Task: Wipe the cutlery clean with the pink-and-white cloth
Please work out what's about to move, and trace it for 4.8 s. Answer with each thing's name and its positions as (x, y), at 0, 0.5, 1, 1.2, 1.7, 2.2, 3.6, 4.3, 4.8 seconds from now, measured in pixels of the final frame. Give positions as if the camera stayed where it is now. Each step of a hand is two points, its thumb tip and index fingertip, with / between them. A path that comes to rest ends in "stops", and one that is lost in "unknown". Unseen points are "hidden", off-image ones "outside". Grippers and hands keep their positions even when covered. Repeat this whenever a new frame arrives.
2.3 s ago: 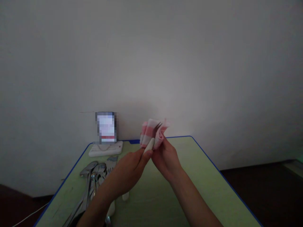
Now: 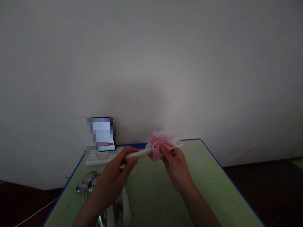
pink-and-white cloth: (162, 144) (175, 144) (158, 154) (169, 152) (176, 189) (191, 159) (182, 158) (173, 158) (180, 162)
fork with white handle: (150, 151) (161, 156) (150, 164) (151, 164) (159, 193) (166, 185) (171, 176) (165, 169) (168, 172)
left hand: (137, 157)/(138, 152) (142, 179)/(144, 167) (142, 182)/(145, 168) (136, 182)/(137, 172) (151, 206)/(133, 220) (153, 206)/outside (157, 211)/(150, 220) (156, 196)/(145, 205) (154, 194)/(144, 206)
right hand: (161, 145)/(158, 145) (177, 145)/(173, 145) (161, 154)/(159, 157) (165, 157)/(165, 150) (178, 186)/(167, 183) (193, 161)/(179, 154) (187, 156)/(176, 151) (177, 158)/(166, 158) (186, 158)/(168, 155)

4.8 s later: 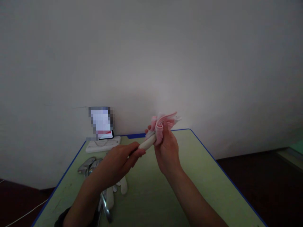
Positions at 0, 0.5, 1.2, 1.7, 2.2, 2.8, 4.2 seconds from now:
pink-and-white cloth: (162, 125) (156, 129) (157, 128) (157, 128) (146, 151) (143, 160) (145, 150)
fork with white handle: (155, 137) (155, 134) (156, 132) (158, 129) (141, 144) (138, 154) (136, 144)
left hand: (143, 151)/(136, 161) (144, 150)/(135, 161) (143, 149)/(140, 158) (137, 146)/(133, 155) (123, 135)/(120, 149) (133, 142)/(127, 156) (126, 133)/(121, 147)
right hand: (165, 122)/(154, 123) (160, 124)/(149, 124) (160, 124)/(149, 123) (158, 123)/(150, 126) (145, 152)/(144, 153) (139, 155)/(144, 159) (149, 168)/(139, 140)

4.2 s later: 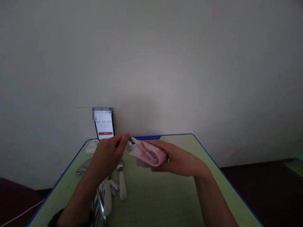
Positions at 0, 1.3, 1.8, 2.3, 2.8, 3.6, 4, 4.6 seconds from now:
pink-and-white cloth: (148, 154) (150, 147) (152, 157) (154, 161) (159, 143) (162, 155) (161, 155) (142, 151)
fork with white handle: (139, 148) (142, 148) (141, 151) (144, 153) (135, 153) (136, 154) (138, 155) hidden
left hand: (129, 135)/(123, 150) (133, 138)/(132, 151) (132, 140)/(128, 154) (134, 141)/(132, 154) (129, 142)/(128, 147) (130, 142)/(128, 148) (133, 144)/(132, 149) (131, 138)/(129, 152)
right hand: (153, 173)/(143, 143) (154, 151)/(145, 146) (152, 162)/(151, 136) (155, 156)/(146, 143) (161, 152)/(157, 149) (162, 152)/(163, 151) (160, 152)/(165, 147) (149, 162)/(144, 153)

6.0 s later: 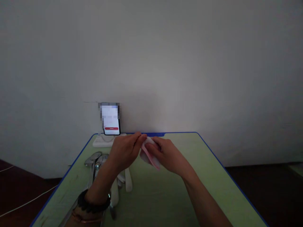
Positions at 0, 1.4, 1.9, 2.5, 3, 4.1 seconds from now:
pink-and-white cloth: (150, 153) (162, 157) (159, 163) (162, 164) (166, 175) (172, 167)
fork with white handle: (147, 146) (151, 147) (148, 154) (150, 154) (150, 161) (153, 152)
left hand: (144, 136)/(141, 144) (141, 136)/(137, 149) (144, 140)/(139, 153) (141, 133)/(135, 154) (153, 162)/(134, 169) (150, 151)/(146, 148)
right hand: (147, 144)/(150, 151) (157, 155)/(155, 147) (151, 158)/(154, 160) (154, 157)/(157, 162) (154, 165)/(162, 172) (161, 157)/(160, 160)

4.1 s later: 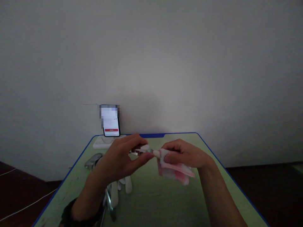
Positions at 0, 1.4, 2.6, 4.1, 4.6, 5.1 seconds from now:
pink-and-white cloth: (173, 168) (168, 171) (166, 165) (163, 160) (163, 166) (170, 163)
fork with white handle: (154, 153) (144, 161) (142, 154) (147, 151) (149, 155) (157, 150)
left hand: (151, 152)/(147, 149) (142, 156)/(136, 169) (139, 151)/(129, 158) (146, 149)/(136, 154) (149, 154)/(141, 158) (141, 149)/(144, 139)
right hand: (163, 158)/(161, 161) (159, 166)/(162, 169) (156, 162)/(163, 164) (154, 157)/(157, 155) (155, 164)/(155, 159) (160, 158)/(161, 157)

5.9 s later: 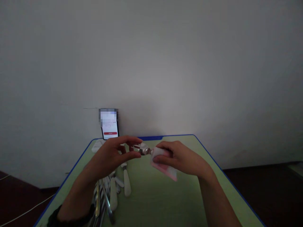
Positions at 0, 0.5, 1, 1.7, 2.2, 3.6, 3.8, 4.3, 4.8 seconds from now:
pink-and-white cloth: (163, 162) (164, 158) (163, 149) (162, 134) (159, 135) (158, 137) (156, 136) (156, 134) (153, 131)
fork with white handle: (152, 151) (149, 142) (127, 133) (149, 144) (154, 146) (151, 146) (150, 146) (150, 144) (151, 139)
left hand: (140, 152)/(140, 142) (142, 141)/(144, 134) (126, 127)/(129, 131) (150, 142)/(151, 149) (155, 147)/(151, 162) (152, 148)/(147, 161) (150, 147)/(144, 161) (151, 146)/(144, 159) (150, 145)/(149, 157)
right hand: (154, 160)/(155, 157) (156, 151)/(160, 154) (159, 143)/(161, 150) (171, 123)/(162, 122) (161, 128)/(158, 133) (166, 126)/(155, 133) (161, 128)/(156, 138) (163, 128)/(157, 135) (161, 128)/(154, 134)

